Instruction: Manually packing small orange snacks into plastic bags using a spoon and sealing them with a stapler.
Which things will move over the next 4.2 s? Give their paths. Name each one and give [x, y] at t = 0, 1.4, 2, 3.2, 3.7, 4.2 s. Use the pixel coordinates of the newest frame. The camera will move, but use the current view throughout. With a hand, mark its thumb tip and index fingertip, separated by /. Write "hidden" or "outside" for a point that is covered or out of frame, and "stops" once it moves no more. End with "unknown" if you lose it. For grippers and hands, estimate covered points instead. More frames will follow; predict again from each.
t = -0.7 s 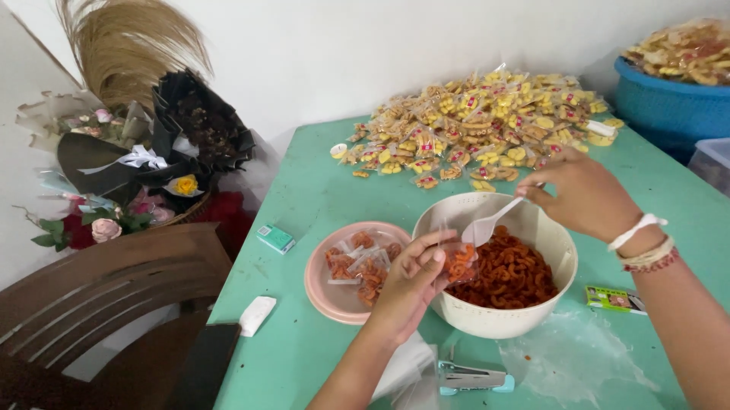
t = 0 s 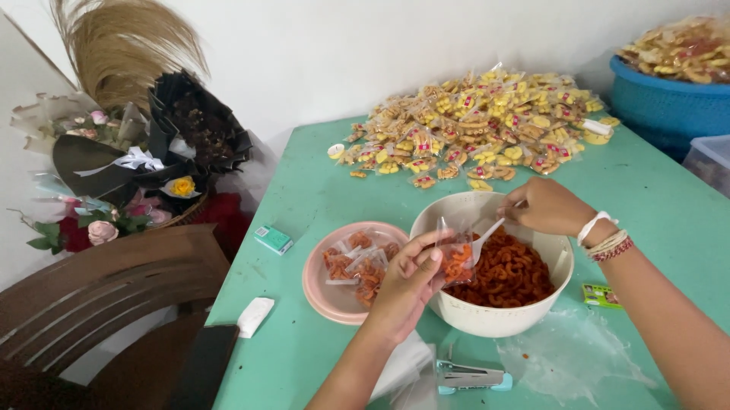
white plastic spoon: [482, 239] [482, 238] [483, 240] [472, 236] [476, 201] [483, 185]
right hand: [505, 211]/[497, 220] [503, 206]/[506, 226] [503, 215]/[495, 222] [499, 215]/[493, 220] [513, 177]/[513, 194] [536, 158]/[535, 188]

